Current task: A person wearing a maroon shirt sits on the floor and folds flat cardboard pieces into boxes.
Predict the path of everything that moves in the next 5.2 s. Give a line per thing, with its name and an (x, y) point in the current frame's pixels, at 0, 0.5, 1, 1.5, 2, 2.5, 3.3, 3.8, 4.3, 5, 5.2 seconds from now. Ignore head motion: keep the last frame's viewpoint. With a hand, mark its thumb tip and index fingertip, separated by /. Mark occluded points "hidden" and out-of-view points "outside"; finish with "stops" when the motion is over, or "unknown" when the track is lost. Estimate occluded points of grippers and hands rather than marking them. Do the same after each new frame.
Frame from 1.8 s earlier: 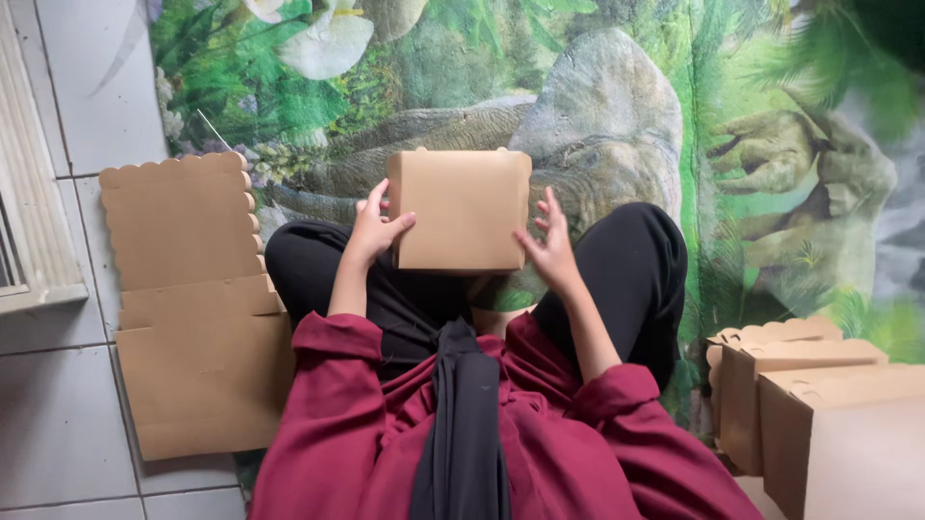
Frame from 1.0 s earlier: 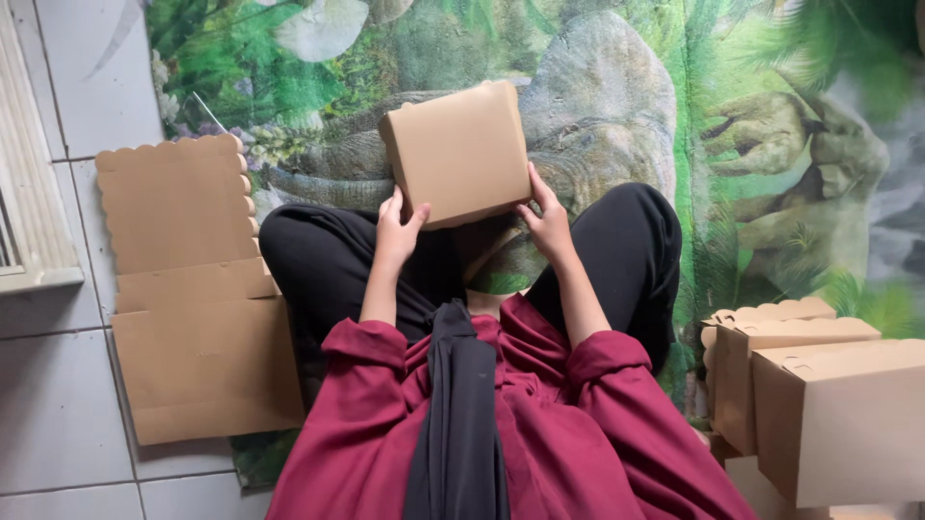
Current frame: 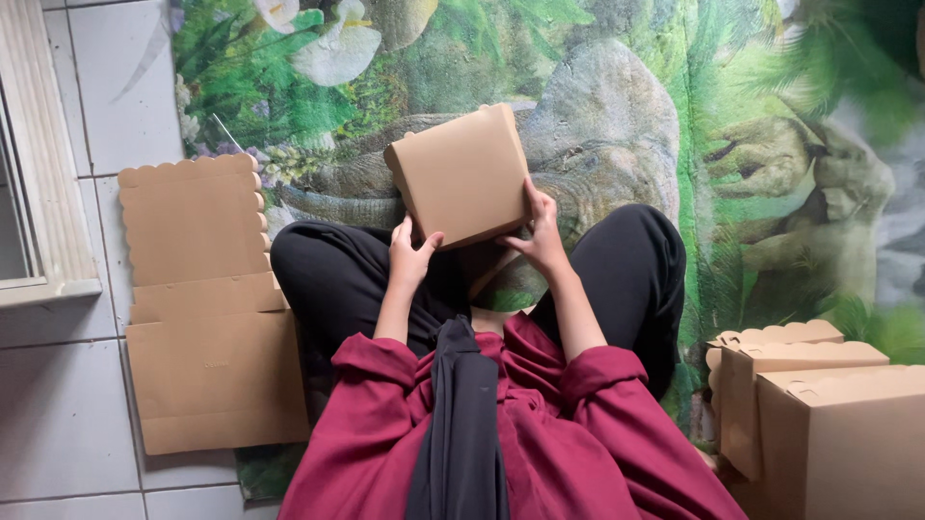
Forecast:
folded brown cardboard box: (458, 175) (460, 168) (461, 168) (467, 167) (465, 166) (472, 159) (471, 157) (480, 156) (474, 151) stops
left hand: (442, 233)/(408, 213) (435, 226)/(402, 203) (440, 226)/(406, 204) (436, 216)/(407, 189) (431, 210)/(405, 194) (431, 205)/(427, 204) (437, 220)/(433, 212) (446, 217)/(443, 210) (444, 172)/(410, 146) (437, 180)/(406, 167) (438, 199)/(423, 196)
right hand: (497, 241)/(528, 176) (516, 212)/(537, 170) (534, 198)/(538, 184) (535, 199)/(536, 192) (531, 201)/(541, 182) (498, 210)/(547, 165) (536, 183)/(543, 163) (549, 174)/(553, 158) (543, 177)/(537, 126) (543, 167)/(552, 150) (525, 182)/(536, 169)

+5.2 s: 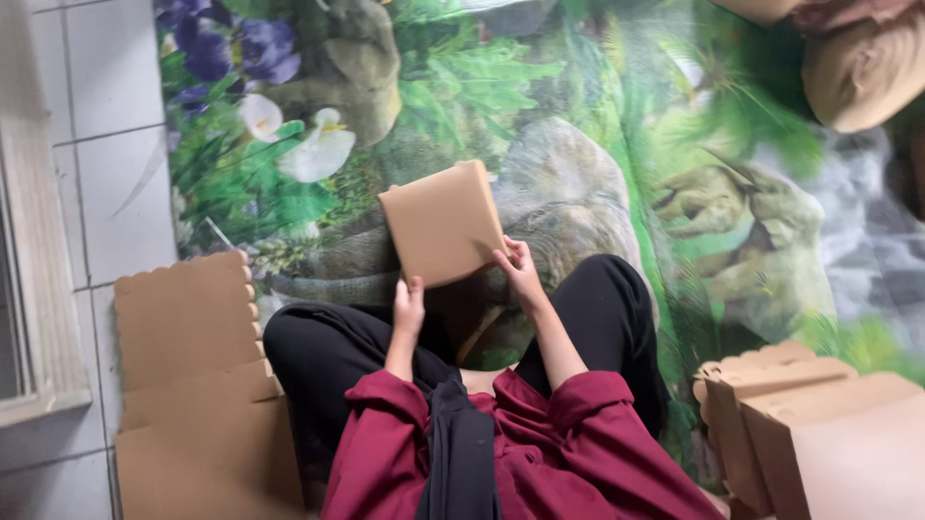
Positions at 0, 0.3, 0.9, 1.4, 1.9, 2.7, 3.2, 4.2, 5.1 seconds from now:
folded brown cardboard box: (444, 224) (472, 236) outside (915, 501) (861, 465) stops
flat scalloped cardboard box blank: (195, 396) (195, 396) (195, 396) (195, 396) (195, 396) (195, 396) (137, 443) (172, 422) (133, 447)
left hand: (418, 272)/(405, 270) (379, 280)/(401, 275) (388, 281)/(401, 276) (389, 284)/(403, 278) (386, 283)/(399, 277) (228, 469)/(214, 468) (290, 475)/(246, 464) outside outside
right hand: (495, 248)/(504, 235) (520, 265)/(555, 250) outside outside outside (467, 344)/(454, 327) (456, 323)/(443, 310) (461, 315)/(453, 303) (464, 310)/(464, 289)

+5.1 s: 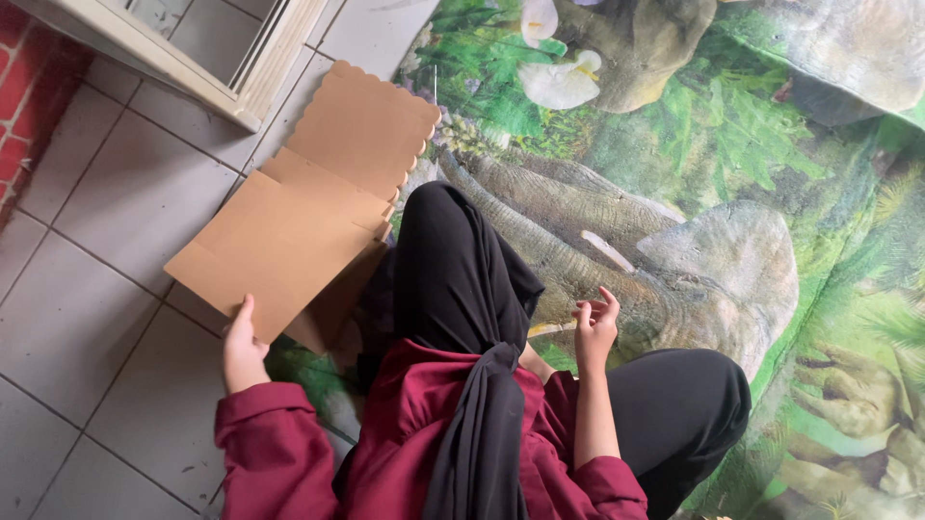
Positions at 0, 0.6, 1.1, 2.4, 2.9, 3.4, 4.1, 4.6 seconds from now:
flat scalloped cardboard box blank: (318, 199) (301, 25) (713, 110) (652, 185) stops
left hand: (251, 290)/(246, 315) (278, 184)/(260, 194) (611, 258)/(652, 256) (533, 265)/(548, 256) (520, 262)/(523, 233) (527, 266)/(537, 240) stops
right hand: (587, 305)/(602, 289) (602, 308)/(612, 293) (760, 404)/(788, 399) (638, 325)/(678, 321) (637, 320)/(676, 320) (650, 320)/(673, 313) (650, 332)/(662, 302) (647, 327)/(661, 303)

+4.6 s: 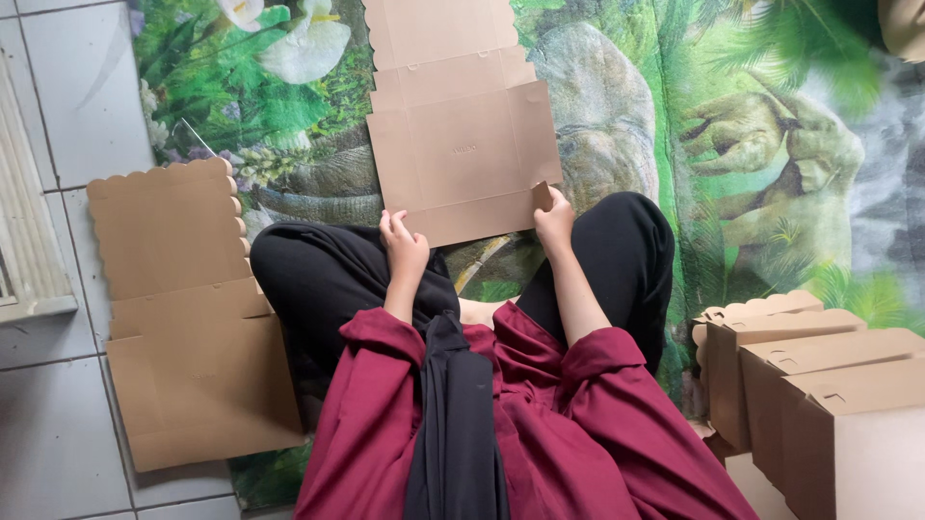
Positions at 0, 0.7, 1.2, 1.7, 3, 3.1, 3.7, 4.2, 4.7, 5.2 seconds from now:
flat scalloped cardboard box blank: (451, 87) (454, 87) (451, 86) (454, 87) (468, 106) stops
left hand: (415, 239)/(405, 215) (419, 235)/(406, 214) (418, 236)/(400, 212) (410, 234)/(388, 208) (438, 235)/(430, 234) stops
right hand: (542, 214)/(540, 185) (509, 235)/(507, 197) (509, 250)/(513, 192) (511, 254)/(515, 199) (455, 265)/(443, 248) (462, 267)/(446, 250) (458, 274)/(442, 247) (454, 273)/(438, 245) (454, 271)/(435, 248) (463, 275)/(451, 241)

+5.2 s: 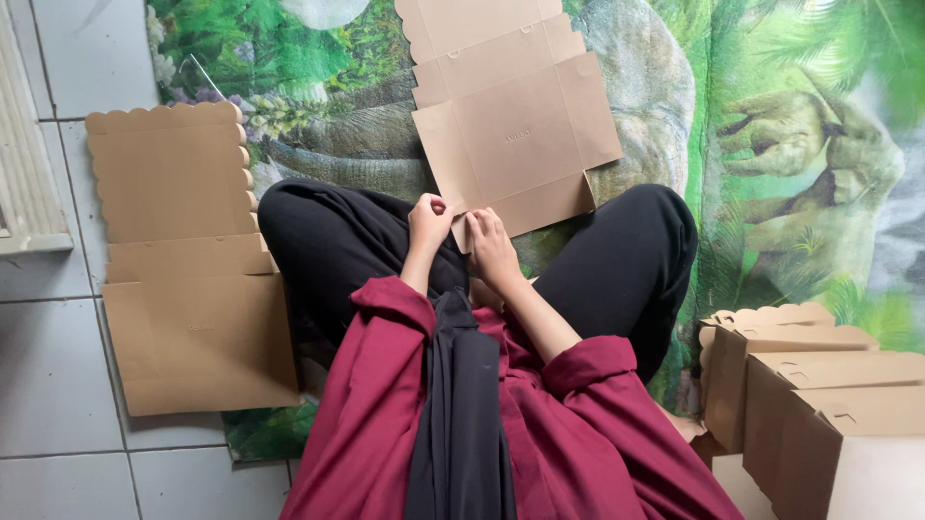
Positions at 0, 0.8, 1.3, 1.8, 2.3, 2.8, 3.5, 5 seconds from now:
flat scalloped cardboard box blank: (499, 72) (495, 71) (493, 67) (469, 66) (426, 77) (432, 71) (433, 67) (433, 75)
left hand: (452, 209)/(443, 204) (459, 208)/(452, 215) (458, 205)/(455, 208) (454, 194)/(453, 202) (466, 213)/(452, 218) (455, 207)/(450, 216) (493, 218)/(506, 191) (435, 248)/(466, 230)
right hand: (476, 251)/(467, 214) (483, 240)/(472, 211) (486, 249)/(476, 210) (458, 242)/(456, 214) (476, 231)/(472, 206) (514, 209)/(499, 193) (517, 186)/(534, 180) (577, 124)/(575, 118)

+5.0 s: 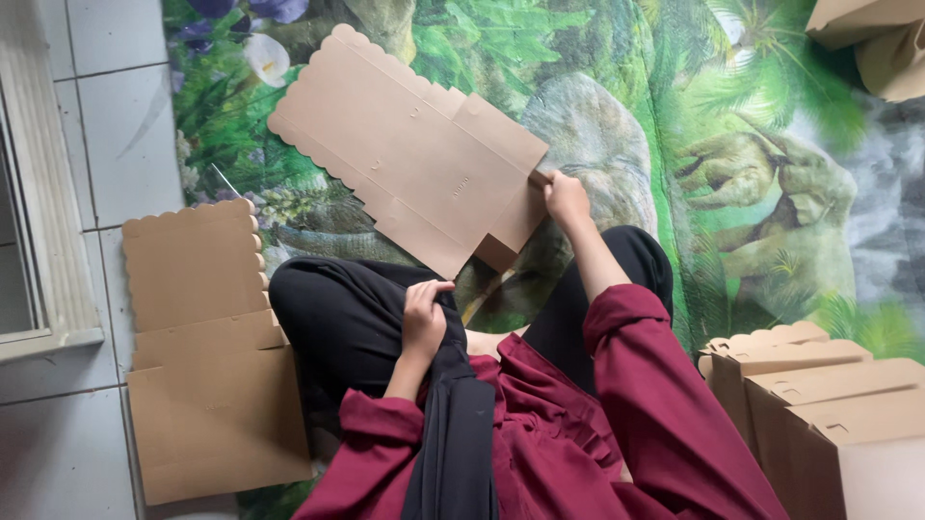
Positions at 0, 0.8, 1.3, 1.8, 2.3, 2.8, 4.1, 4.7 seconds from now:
flat scalloped cardboard box blank: (416, 159) (466, 145) (463, 140) stops
left hand: (428, 306)/(454, 287) (473, 267)/(478, 241) (460, 260)/(469, 254) (456, 236)/(454, 231) (449, 246)/(434, 228) (481, 244)/(486, 223) (491, 275)/(483, 232) (490, 273)/(484, 231)
right hand: (546, 186)/(545, 181) (573, 229)/(575, 225) (514, 258)/(503, 251) (515, 225)/(515, 219) (506, 222)/(520, 212) (510, 221)/(520, 209) (497, 265)/(490, 236) (495, 266)/(490, 236)

